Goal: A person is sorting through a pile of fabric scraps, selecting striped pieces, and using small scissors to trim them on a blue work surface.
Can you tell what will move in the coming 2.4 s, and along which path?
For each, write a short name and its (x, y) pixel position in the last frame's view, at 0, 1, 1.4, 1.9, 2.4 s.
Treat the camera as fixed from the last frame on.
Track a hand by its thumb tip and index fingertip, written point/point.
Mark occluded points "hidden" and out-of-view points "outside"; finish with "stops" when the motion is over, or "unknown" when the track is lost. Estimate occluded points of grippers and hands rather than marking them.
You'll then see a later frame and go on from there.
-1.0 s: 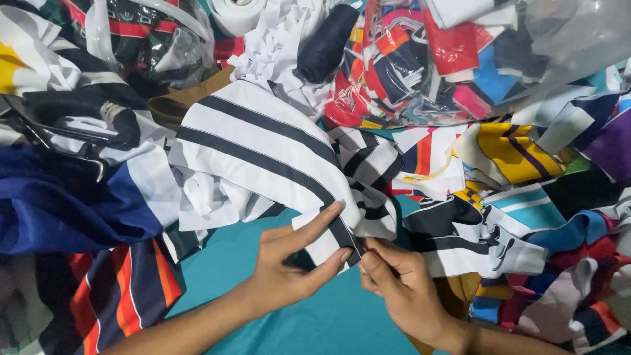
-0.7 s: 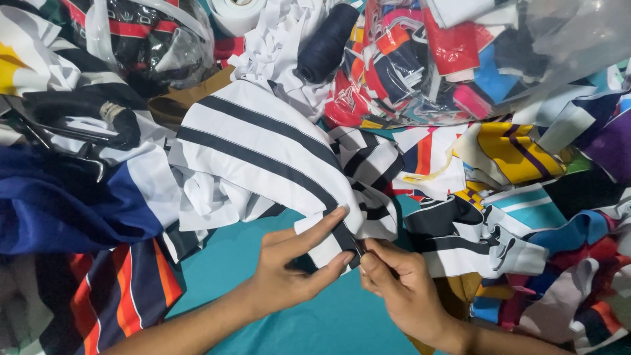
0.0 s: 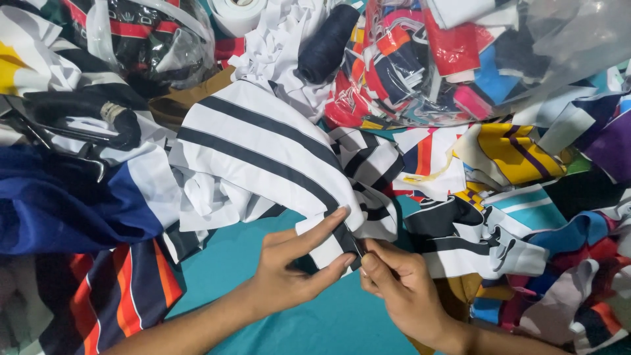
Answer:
small thread scissors: (362, 252) (362, 253) (363, 250) (363, 250) (369, 234)
left hand: (352, 256)/(341, 212) (353, 258)/(343, 211) (353, 257)/(345, 212) (353, 258)/(346, 212) (327, 215)/(316, 170)
right hand: (365, 256)/(372, 285) (368, 256)/(365, 281) (369, 254)/(370, 282) (368, 255)/(371, 283) (377, 236)/(348, 224)

